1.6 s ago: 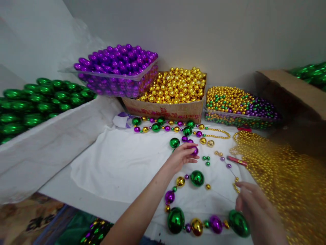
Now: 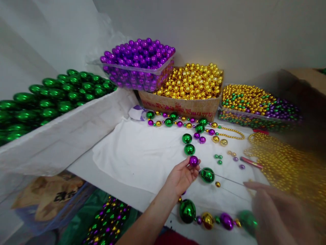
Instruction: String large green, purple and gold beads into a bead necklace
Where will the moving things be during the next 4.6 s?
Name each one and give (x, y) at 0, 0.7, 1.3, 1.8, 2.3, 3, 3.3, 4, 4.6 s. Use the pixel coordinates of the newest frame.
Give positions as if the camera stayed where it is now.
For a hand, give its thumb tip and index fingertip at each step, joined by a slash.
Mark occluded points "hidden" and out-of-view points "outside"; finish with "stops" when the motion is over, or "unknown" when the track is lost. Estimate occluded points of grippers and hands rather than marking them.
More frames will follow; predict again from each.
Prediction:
long beading needle: (223, 177) (217, 179) (211, 178) (211, 180) (210, 180) (208, 182) (205, 178) (198, 167) (209, 165)
medium purple bead: (194, 161) (194, 163) (195, 165) (196, 167) (195, 166) (190, 166) (192, 167) (203, 171) (221, 174)
left hand: (191, 158)/(197, 160) (192, 161)/(196, 162) (192, 161)/(198, 163) (193, 162)/(199, 164) (192, 162)/(198, 164) (188, 162)/(193, 165) (189, 163)/(195, 166) (201, 170)/(203, 168) (220, 167)/(227, 171)
right hand: (257, 193)/(259, 193) (242, 200)/(238, 190) (230, 198)/(224, 188) (226, 201)/(222, 191) (226, 202)/(221, 193) (225, 202)/(221, 195) (219, 198)/(214, 192) (220, 184)/(214, 180) (225, 182)/(225, 166)

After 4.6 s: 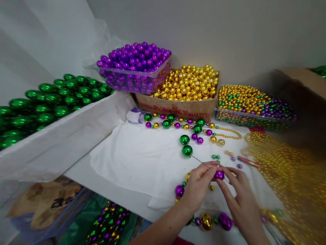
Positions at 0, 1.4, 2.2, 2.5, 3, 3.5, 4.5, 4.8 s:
long beading needle: (206, 165) (229, 164) (241, 173) (233, 172) (227, 174) (226, 177) (217, 159) (233, 158)
medium purple bead: (220, 175) (226, 186) (232, 194) stops
small green bead: (214, 157) (214, 157) (213, 157) (206, 159) (202, 162) (205, 165) (228, 176) (236, 195)
left hand: (216, 168)/(223, 171) (222, 176)/(225, 173) (215, 160)/(215, 158) (210, 163)/(208, 159) (208, 166)/(205, 161) (209, 169)/(205, 163) (228, 162)/(229, 165) (232, 159)/(232, 161)
right hand: (222, 182)/(222, 167) (249, 185)/(251, 186) (268, 190)/(270, 194) (261, 189)/(262, 191) (256, 190)/(258, 191) (248, 190)/(250, 190) (234, 179)/(231, 179) (253, 176)/(248, 177)

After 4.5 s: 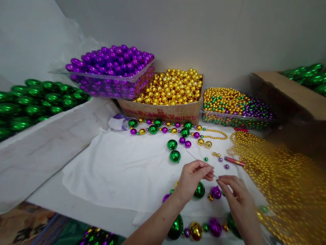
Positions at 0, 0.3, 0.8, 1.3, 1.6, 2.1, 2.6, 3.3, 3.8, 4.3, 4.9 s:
long beading needle: (202, 165) (218, 162) (228, 165) (214, 178) (207, 187) (204, 189) (197, 186) (191, 168) (209, 179) (223, 173) (241, 177)
small green bead: (216, 179) (225, 198) (225, 198) (225, 198) (225, 198) (225, 198) hidden hidden hidden hidden hidden
medium gold bead: (208, 144) (208, 144) (200, 154) (188, 168) (183, 174) (183, 176) (188, 181) (198, 184) (212, 196) (212, 223) (212, 223)
left hand: (212, 169)/(213, 171) (217, 164)/(217, 165) (212, 149)/(215, 147) (185, 166)/(190, 164) (182, 168)/(188, 171) (182, 170)/(189, 173) (187, 173)/(194, 176) (197, 168)/(204, 166) (204, 170)/(213, 171) (214, 176)/(219, 176) (225, 169)/(228, 172)
right hand: (220, 184)/(217, 184) (236, 180)/(233, 180) (243, 180)/(241, 179) (242, 193)/(243, 197) (232, 204)/(231, 206) (227, 205)/(221, 200) (208, 199)/(204, 201) (206, 182)/(207, 167) (215, 182)/(214, 185) (239, 187)/(239, 189) (254, 193)/(253, 194)

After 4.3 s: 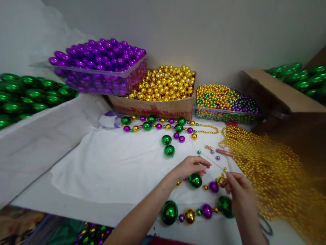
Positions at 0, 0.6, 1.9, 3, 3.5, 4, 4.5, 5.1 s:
long beading needle: (213, 162) (229, 164) (194, 173) (193, 158) (200, 160) (200, 171) (200, 170) (193, 178)
small purple bead: (218, 158) hidden (174, 158) (198, 166) (213, 184) stops
large green bead: (169, 151) (169, 151) (169, 151) (169, 151) (169, 151) (170, 153) (175, 165) (177, 167)
left hand: (205, 166)/(210, 165) (216, 160)/(218, 162) (174, 159)/(173, 155) (200, 162)/(201, 165) (191, 164)/(192, 163) (175, 154)/(169, 153) (180, 173)/(175, 158) (181, 175)/(176, 160)
right hand: (227, 173)/(227, 175) (239, 177)/(239, 178) (211, 187)/(210, 189) (204, 175)/(201, 167) (218, 170)/(218, 172) (220, 176)/(224, 180) (224, 174)/(223, 173) (210, 188)/(206, 187)

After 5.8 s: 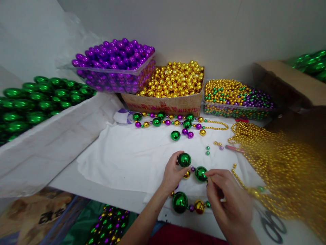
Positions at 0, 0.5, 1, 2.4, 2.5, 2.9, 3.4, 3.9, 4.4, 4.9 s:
long beading needle: (194, 167) (187, 162) (206, 154) (218, 150) (218, 151) (249, 129) (244, 128) (235, 138) (237, 148) (228, 152)
large-bead necklace strand: (180, 202) (180, 202) (180, 202) (180, 202) (180, 202) (177, 204) (181, 203) (193, 199) stops
medium purple bead: (209, 178) (209, 178) (209, 178) (209, 178) (204, 174) (195, 167) (177, 160) (176, 161) hidden hidden
small green bead: hidden hidden hidden hidden hidden (201, 164) (184, 159) (183, 163) hidden hidden
medium gold bead: (211, 181) (211, 181) (211, 181) (211, 181) (209, 174) (205, 161) (191, 160) (190, 164) (192, 167) (192, 167)
small purple bead: (224, 175) (224, 175) (224, 175) hidden hidden (216, 158) (200, 160) (197, 166) (199, 168) (199, 168)
large green bead: (184, 160) (186, 161) (208, 155) (220, 171) (217, 166) (230, 157) (211, 161) (206, 168) (208, 170) (208, 170)
left hand: (189, 167)/(184, 153) (189, 168)/(185, 153) (202, 170)/(206, 155) (218, 165)/(214, 143) (221, 186)/(217, 148) (205, 177)/(203, 168) (181, 165)/(180, 161) (177, 168)/(177, 160) (214, 142)/(215, 141) (216, 144)/(216, 143)
right hand: (211, 185)/(206, 184) (198, 176)/(192, 178) (217, 162)/(215, 163) (225, 156)/(225, 156) (231, 156)/(229, 157) (251, 147)/(251, 148) (237, 154)/(237, 155) (238, 161)/(239, 162) (243, 162)/(241, 162) (233, 164)/(232, 168)

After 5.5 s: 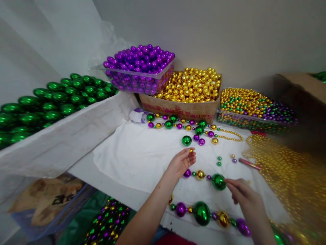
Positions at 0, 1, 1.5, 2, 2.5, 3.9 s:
long beading needle: (210, 169) (212, 168) (210, 164) (215, 161) (217, 160) (235, 158)
small gold bead: (191, 152) (193, 150) (212, 167) (220, 177) (229, 189) (229, 189)
left hand: (191, 150)/(193, 150) (193, 150)/(194, 148) (213, 163)/(210, 164) (222, 166)/(220, 167) (224, 163)/(223, 165) (196, 147)/(197, 147)
right hand: (228, 184)/(225, 182) (230, 186)/(226, 185) (220, 178)/(219, 172) (222, 178)/(220, 169) (235, 178)/(232, 178) (250, 178)/(249, 182)

